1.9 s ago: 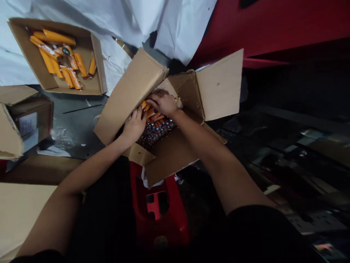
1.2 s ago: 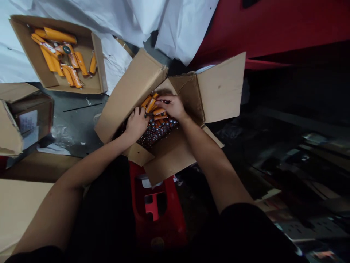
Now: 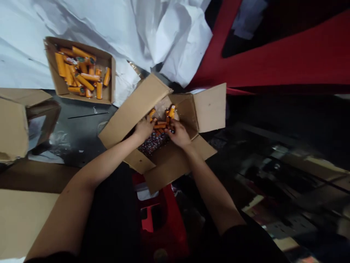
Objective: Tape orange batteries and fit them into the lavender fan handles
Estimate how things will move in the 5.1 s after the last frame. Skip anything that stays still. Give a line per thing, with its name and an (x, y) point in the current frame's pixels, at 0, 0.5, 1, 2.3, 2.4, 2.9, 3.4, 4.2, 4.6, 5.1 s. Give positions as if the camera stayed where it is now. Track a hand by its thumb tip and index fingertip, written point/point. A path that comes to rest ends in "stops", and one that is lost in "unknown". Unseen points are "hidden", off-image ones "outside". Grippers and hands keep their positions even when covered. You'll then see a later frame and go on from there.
bunch of orange batteries: (163, 119) (163, 119) (163, 119) (170, 115) (174, 110) (166, 114) (165, 117) (164, 124) (169, 128) (112, 103)
left hand: (153, 126)/(155, 119) (153, 122)/(153, 119) (152, 121)/(151, 118) (164, 115)/(164, 110) (170, 111)/(172, 105) (163, 124)/(160, 109) (161, 122)/(158, 109) (167, 124)/(169, 114) (175, 129)/(175, 121) (105, 96)/(113, 74)
right hand: (164, 129)/(168, 119) (162, 122)/(162, 121) (157, 127)/(159, 116) (163, 121)/(165, 117) (172, 120)/(173, 115) (163, 113)/(171, 111) (169, 113)/(166, 112) (171, 115)/(162, 119) (175, 121)/(166, 121) (104, 93)/(108, 97)

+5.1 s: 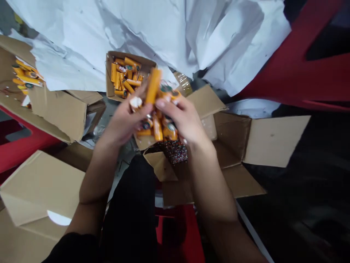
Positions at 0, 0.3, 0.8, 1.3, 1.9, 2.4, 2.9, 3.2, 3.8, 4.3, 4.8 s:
bunch of orange batteries: (156, 108) (132, 81) (135, 73) (135, 73) (135, 73) (135, 73) (135, 73) (135, 73) hidden hidden hidden
bunch of orange batteries: hidden hidden hidden hidden hidden (188, 136) (183, 136) (201, 147) (129, 80) (132, 78) (132, 78)
left hand: (156, 102)/(163, 83) (127, 73)/(126, 68) (192, 143)/(197, 140) unknown
right hand: (156, 100)/(155, 103) (135, 90)/(133, 80) (181, 137)/(182, 130) (177, 129)/(178, 127) (169, 144)/(176, 134) (175, 142)/(174, 132) (186, 139)/(183, 135) (205, 149)/(206, 145) (123, 92)/(120, 86) (203, 138)/(206, 131) (196, 139)/(197, 128)

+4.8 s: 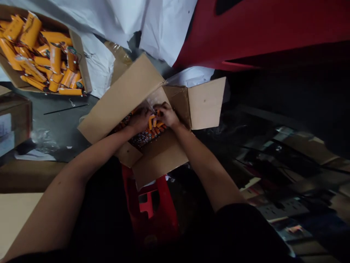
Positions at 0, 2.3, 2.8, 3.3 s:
bunch of orange batteries: (155, 121) (151, 119) (157, 115) (48, 50)
left hand: (148, 120)/(148, 113) (156, 119)/(157, 115) (161, 120)/(163, 114) (34, 68)/(17, 32)
right hand: (155, 119)/(153, 108) (160, 118)/(159, 113) unknown

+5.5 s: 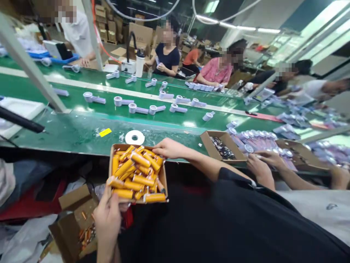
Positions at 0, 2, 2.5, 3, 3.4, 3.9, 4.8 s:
small cardboard tray of orange batteries: (138, 174) (181, 143) stops
white tape roll: (135, 137) (135, 137) (135, 137) (135, 137) (135, 137) (141, 153) (140, 155)
pair of lavender fan handles: hidden (167, 117) (113, 112) (67, 134) (73, 125) stops
pair of lavender fan handles: hidden hidden hidden hidden (125, 123) (98, 126) (97, 128)
left hand: (114, 194)/(108, 186) (163, 127)/(162, 119) (112, 125)/(100, 119) (75, 141)/(58, 141) (115, 156)/(114, 143) (140, 171)/(140, 156) (112, 108)/(114, 103)

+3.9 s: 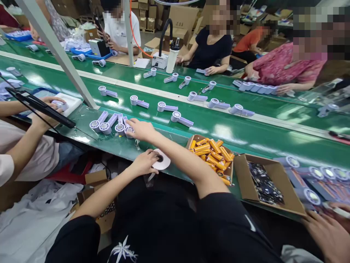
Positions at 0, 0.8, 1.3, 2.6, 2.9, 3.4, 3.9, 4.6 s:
white tape roll: (160, 159) (159, 160) (159, 160) (147, 151) (155, 151) (166, 149) (173, 158) (178, 166)
lavender fan handle: (139, 102) (142, 102) (136, 123) (151, 129) stops
pair of lavender fan handles: (175, 113) (171, 113) (171, 113) (134, 125) stops
orange battery: hidden hidden hidden (198, 149) (205, 150) (231, 143) (205, 157) (199, 161)
left hand: (156, 175)/(159, 160) (139, 106)/(142, 99) (139, 126)/(135, 125) (141, 158)/(144, 154) (147, 154)/(153, 154) (159, 155)/(166, 154) (166, 161)/(174, 162) (170, 166)/(173, 168)
right hand: (126, 133)/(127, 122) (179, 120)/(176, 107) (179, 121)/(173, 113) (189, 155)/(190, 149) (201, 152)/(199, 145) (223, 144)/(225, 138) (201, 159)/(203, 156) (190, 171)/(189, 159)

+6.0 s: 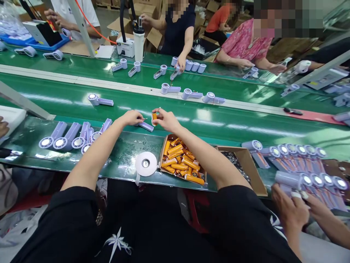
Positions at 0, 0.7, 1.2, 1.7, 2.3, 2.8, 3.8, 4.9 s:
white tape roll: (146, 164) (146, 164) (146, 164) (142, 158) (144, 154) (153, 164) (151, 168) (133, 149)
lavender fan handle: (143, 124) (146, 124) (151, 118) (167, 131) stops
orange battery: (155, 118) (150, 124) (155, 115) (168, 123) stops
orange battery: hidden hidden hidden (178, 140) (178, 141) (189, 154) (170, 166) (204, 153)
left hand: (142, 122)/(141, 123) (147, 119)/(147, 119) (148, 128)/(149, 125) (138, 166)/(140, 162) (138, 162)/(147, 159) (146, 174)/(154, 171) (139, 173)/(153, 174) unknown
right hand: (153, 123)/(152, 114) (150, 129)/(148, 124) (166, 137)/(162, 132) (175, 152)/(170, 144) (182, 145)/(180, 141) (189, 159)/(189, 157) (171, 179)/(169, 158) (198, 155)/(206, 141)

